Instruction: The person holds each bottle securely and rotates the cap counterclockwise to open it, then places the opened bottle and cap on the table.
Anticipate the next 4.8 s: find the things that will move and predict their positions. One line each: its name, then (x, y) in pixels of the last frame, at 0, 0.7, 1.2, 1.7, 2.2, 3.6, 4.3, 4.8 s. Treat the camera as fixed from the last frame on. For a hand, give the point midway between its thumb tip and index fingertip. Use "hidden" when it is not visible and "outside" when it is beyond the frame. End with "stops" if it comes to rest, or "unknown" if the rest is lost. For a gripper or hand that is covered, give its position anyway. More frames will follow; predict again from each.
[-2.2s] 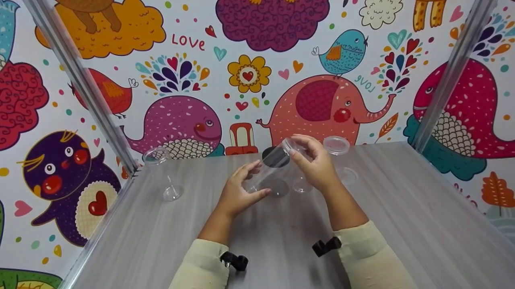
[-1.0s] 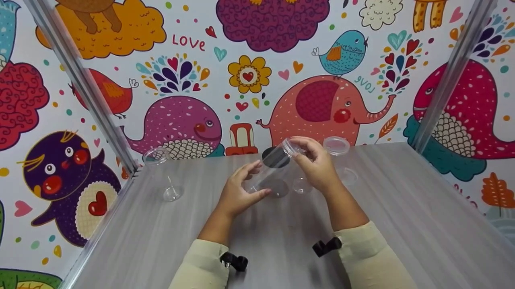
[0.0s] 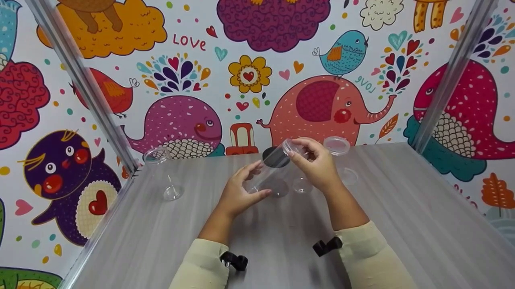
tall clear plastic bottle: (268, 167) (257, 162) (227, 158) (202, 159) (195, 168) stops
clear plastic screw cap: (293, 149) (299, 145) (314, 144) (342, 141) (368, 141) (369, 173) stops
left hand: (267, 179) (253, 173) (227, 168) (206, 170) (195, 178) (194, 181) (190, 176) (191, 167)
right hand: (290, 151) (298, 147) (314, 144) (346, 141) (376, 143) (375, 177) (372, 179) (371, 166)

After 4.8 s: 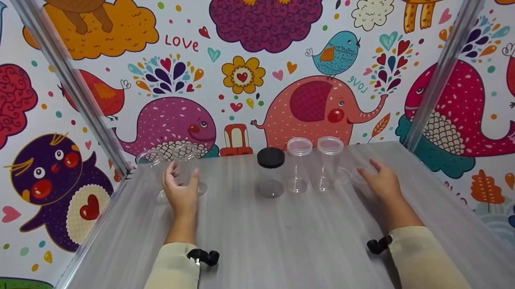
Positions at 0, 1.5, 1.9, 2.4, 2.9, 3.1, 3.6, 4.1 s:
wide clear plastic jar: (271, 177) (271, 177) (271, 178) (264, 176) (261, 172) (262, 171) (268, 169) (269, 171)
black screw cap: (271, 157) (271, 157) (271, 157) (264, 155) (268, 150) (273, 151) (285, 151) (288, 154)
left hand: (185, 169) (260, 183) (267, 182) (264, 181) (259, 177) (262, 176) (268, 176) (268, 177)
right hand: (364, 165) (338, 140) (323, 142) (311, 145) (298, 147) (294, 147) (286, 153) (284, 157)

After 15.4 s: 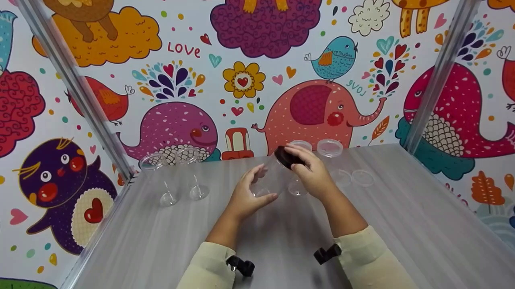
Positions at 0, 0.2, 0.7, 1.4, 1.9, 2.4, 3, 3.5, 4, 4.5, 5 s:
wide clear plastic jar: (270, 175) (270, 175) (271, 176) (271, 175) (269, 172) (256, 168) (230, 169) (221, 174) stops
black screw cap: (289, 158) (289, 158) (292, 159) (292, 158) (294, 154) (297, 154) (311, 151) (339, 145) (365, 146) (381, 157) (388, 167)
left hand: (271, 183) (271, 183) (273, 183) (272, 184) (269, 183) (254, 179) (230, 177) (221, 182) (220, 184) stops
right hand: (288, 160) (289, 160) (286, 159) (286, 159) (290, 155) (295, 153) (316, 153) (346, 149) (372, 149) (385, 159) (393, 167)

